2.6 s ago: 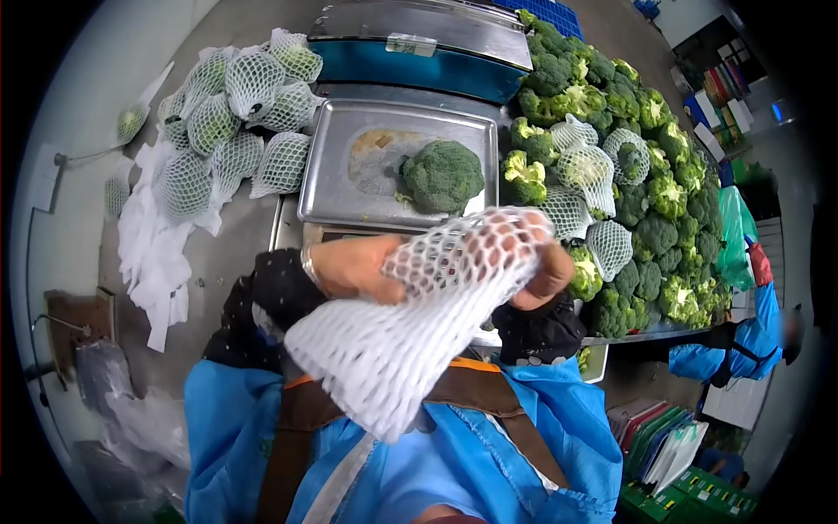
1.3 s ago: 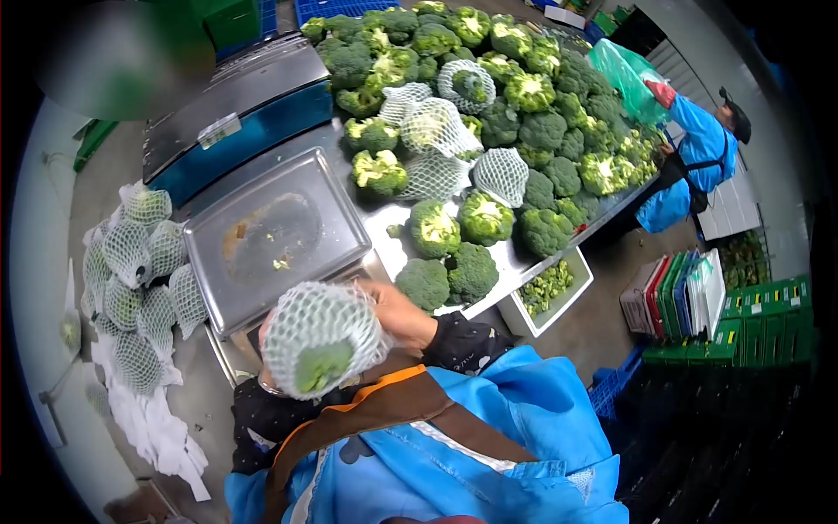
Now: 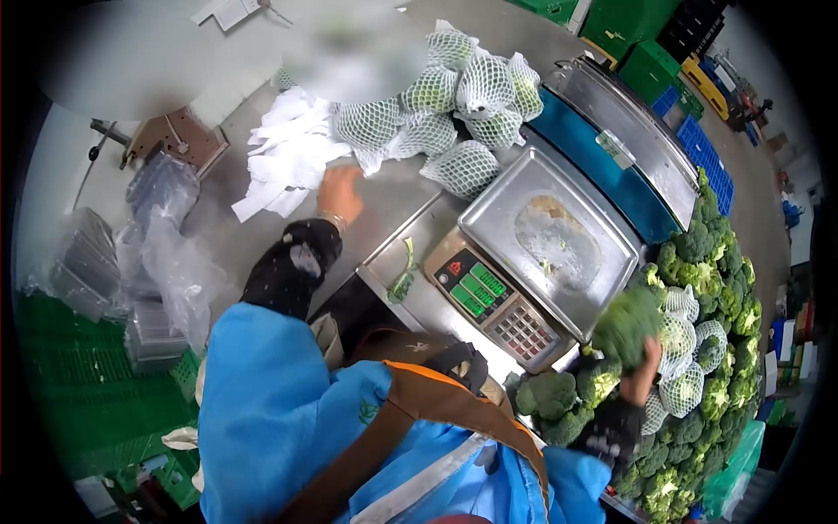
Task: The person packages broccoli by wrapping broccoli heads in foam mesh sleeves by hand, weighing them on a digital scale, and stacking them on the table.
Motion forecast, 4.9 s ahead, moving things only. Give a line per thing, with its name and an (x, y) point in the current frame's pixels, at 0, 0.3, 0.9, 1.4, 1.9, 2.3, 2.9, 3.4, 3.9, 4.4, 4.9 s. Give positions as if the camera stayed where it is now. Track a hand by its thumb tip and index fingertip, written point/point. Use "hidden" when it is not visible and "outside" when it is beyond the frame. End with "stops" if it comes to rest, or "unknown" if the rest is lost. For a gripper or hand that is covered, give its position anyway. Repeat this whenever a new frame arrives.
broccoli head: (627, 327) (559, 257) (583, 254) (619, 249) (619, 249) (619, 249) (521, 353) (601, 350) (706, 319) stops
white foam mesh sleeve: hidden hidden (521, 301) (528, 312) (541, 320) (551, 272) (472, 342) (586, 342) (706, 319) stops
left hand: (355, 192)/(359, 173) (308, 161)/(310, 156) (561, 253)/(575, 229) (557, 274)/(562, 264) (552, 242)/(576, 256) (559, 229)/(547, 227) (497, 304)/(511, 309) (624, 335)/(633, 342) (586, 333)/(589, 336) (537, 318)/(539, 321) (440, 263)/(442, 264)
right hand: (649, 340)/(649, 314) (575, 261)/(601, 226) (576, 255)/(601, 226) (610, 252)/(603, 251) (617, 339)/(610, 295) (592, 305)/(619, 275) (583, 348)/(578, 329) (624, 387)/(618, 352) (692, 414)/(698, 416) (639, 448)/(663, 442) (638, 447)/(660, 433)

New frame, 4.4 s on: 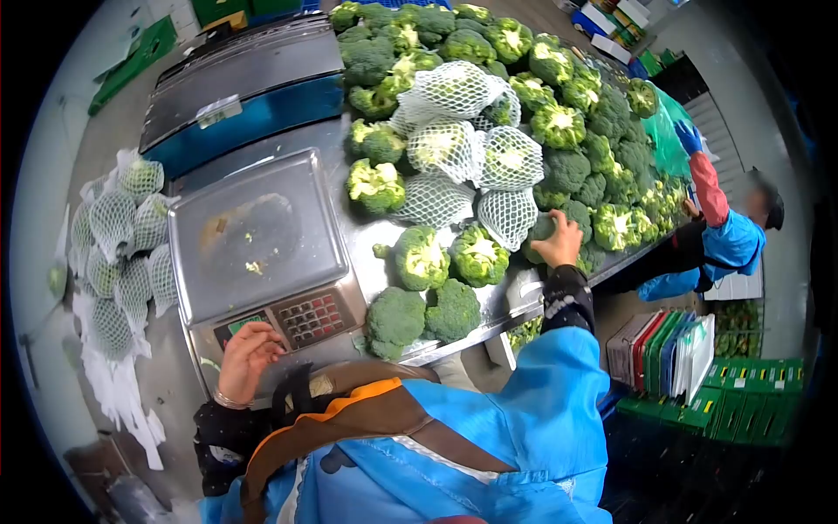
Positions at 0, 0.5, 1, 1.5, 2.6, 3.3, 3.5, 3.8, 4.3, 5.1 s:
broccoli head: (542, 236) (550, 233) (391, 200) (244, 252) (244, 252) (254, 256) (244, 398) (267, 391) (410, 282) (472, 227)
white foam mesh sleeve: hidden hidden hidden (130, 376) (260, 366) (258, 253) (244, 392) (268, 388) (411, 281) (472, 227)
left hand: (261, 333)/(268, 330) (203, 371)/(206, 368) (135, 381)/(123, 376) (117, 373)/(109, 369) (200, 356)/(223, 348) (204, 278)/(201, 273) (183, 366)/(192, 346) (216, 373)/(241, 349) (335, 296)/(373, 287) (316, 316)/(323, 313)
right hand: (539, 243)/(554, 214) (541, 238)/(544, 207) (406, 220)/(387, 159) (201, 267)/(184, 226) (234, 334)/(206, 303) (278, 237)/(289, 241) (270, 369)/(266, 364) (278, 323)/(265, 335) (460, 265)/(429, 247) (549, 256)/(570, 246)

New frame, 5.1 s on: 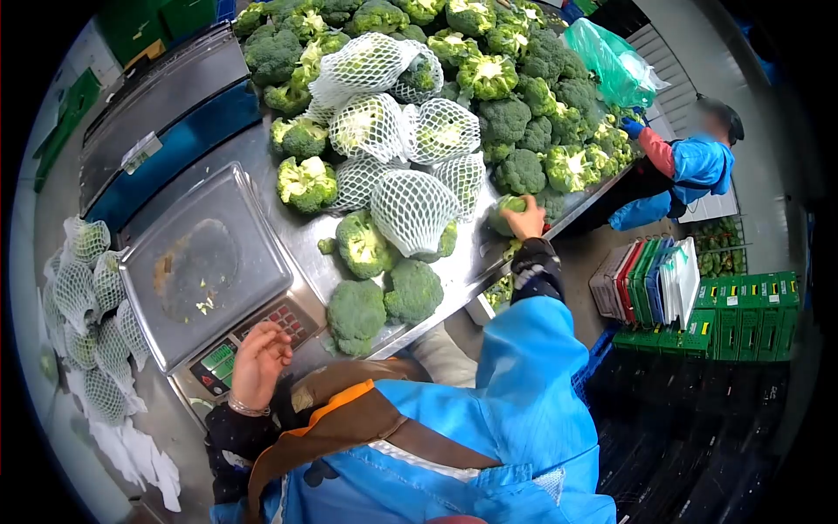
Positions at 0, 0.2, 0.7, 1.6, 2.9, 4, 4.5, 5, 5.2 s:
broccoli head: (509, 215) (482, 225) stops
broccoli head: (520, 172) (519, 170) (516, 155) (189, 286) (202, 262) stops
white foam mesh sleeve: hidden hidden hidden (165, 489) (221, 394) (230, 398) (219, 363) (241, 309) (228, 263)
left hand: (269, 334)/(275, 329) (257, 340)/(262, 335) (223, 386)/(227, 382) (163, 469)/(157, 473) (162, 405)/(137, 386) (174, 396)/(166, 379) (185, 409)/(198, 385) (173, 343)/(165, 317) (150, 282)/(145, 268)
right hand: (502, 212)/(524, 197) (508, 185)/(528, 160) (516, 171)/(529, 139) (167, 340)/(138, 298) (156, 391)/(148, 375) (157, 374)/(153, 365) (179, 369)/(164, 382) (260, 317)/(257, 304) (245, 269)/(242, 228)

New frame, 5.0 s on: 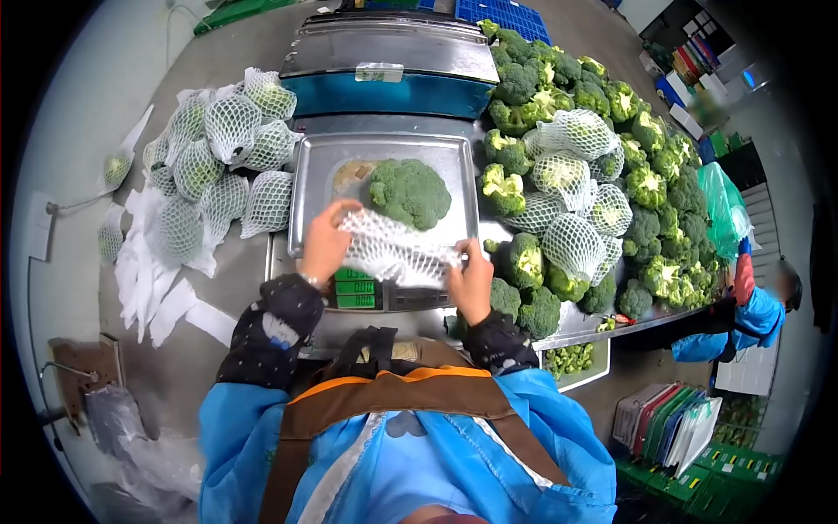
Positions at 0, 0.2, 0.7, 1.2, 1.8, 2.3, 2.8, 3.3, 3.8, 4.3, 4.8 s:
broccoli head: (409, 194) (409, 194) (409, 345) (391, 293) (514, 262) (627, 168) stops
white foam mesh sleeve: (399, 250) (405, 209) (387, 347) (390, 290) (508, 261) (627, 168) stops
broccoli head: (660, 278) (660, 278) (660, 278) (660, 278) (660, 278) (660, 278) (660, 273) (651, 237) (378, 270) (342, 281) (361, 210)
left hand: (349, 231)/(359, 206) (363, 170)/(361, 156) (403, 259)/(424, 250) (370, 299)/(388, 283) (512, 256)/(526, 257) (510, 266)/(512, 266) (411, 292)/(414, 289) (382, 300)/(374, 281) (386, 285)/(353, 228) (321, 386)/(318, 374) (230, 357)/(225, 340)
right hand: (453, 261)/(460, 249) (455, 220)/(476, 190) (466, 320)/(457, 316) (488, 305)/(447, 306) (566, 272)/(537, 247) (644, 202)/(655, 206) (661, 270)/(675, 269) (649, 261)/(655, 244) (394, 305)/(367, 232) (375, 297)/(358, 236) (366, 229)/(330, 203)

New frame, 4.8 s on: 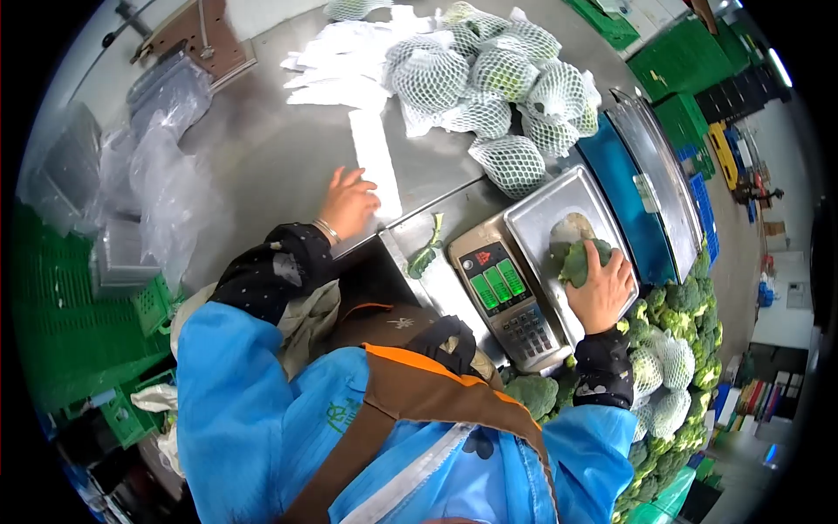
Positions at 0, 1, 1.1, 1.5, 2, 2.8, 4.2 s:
broccoli head: (585, 263) (597, 279) (597, 279) (597, 279) (597, 279) (597, 279) (634, 453)
white foam mesh sleeve: (375, 162) (505, 279) (521, 295) (489, 313) (555, 317) (560, 301) (629, 448)
left hand: (363, 203)/(380, 190) (535, 274)/(551, 249) (538, 283)/(545, 265) (556, 256)/(563, 255) (561, 236)/(570, 245) (562, 246)/(565, 236) (602, 393)/(603, 385)
right hand: (580, 279)/(593, 243) (577, 273)/(587, 268) (601, 274)/(609, 266) (569, 289)/(556, 269) (591, 303)/(583, 288) (586, 346)/(611, 336) (631, 466)/(645, 457)

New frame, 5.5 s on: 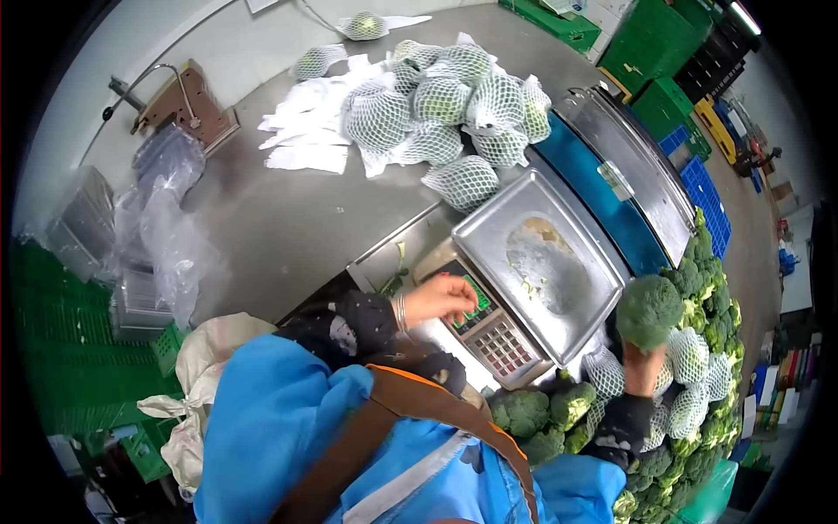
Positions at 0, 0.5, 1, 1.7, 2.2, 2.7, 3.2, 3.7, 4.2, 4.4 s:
broccoli head: (648, 312) (541, 269) (546, 275) (546, 275) (546, 275) (530, 306) (474, 364) (495, 345) (623, 373) (639, 351)
white foam mesh sleeve: (306, 159) (306, 159) (473, 232) (546, 368) (531, 337) (561, 308) (522, 390) (543, 383) (657, 399) (653, 361)
left hand: (471, 303)/(472, 301) (322, 175)/(326, 158) (462, 235)/(494, 192) (476, 239)/(492, 241) (469, 285)/(485, 287) (512, 259)/(505, 263) (467, 317)/(477, 323) (486, 296)/(508, 323) (583, 348)/(582, 342) (505, 302)/(504, 296)
right hand: (654, 329)/(653, 311) (543, 297)/(551, 287) (530, 269)/(567, 234) (563, 291)/(539, 274) (536, 358)/(542, 346) (564, 317)/(567, 305) (551, 361)/(524, 347) (484, 433)/(494, 385) (639, 394)/(634, 364) (645, 366)/(653, 365)

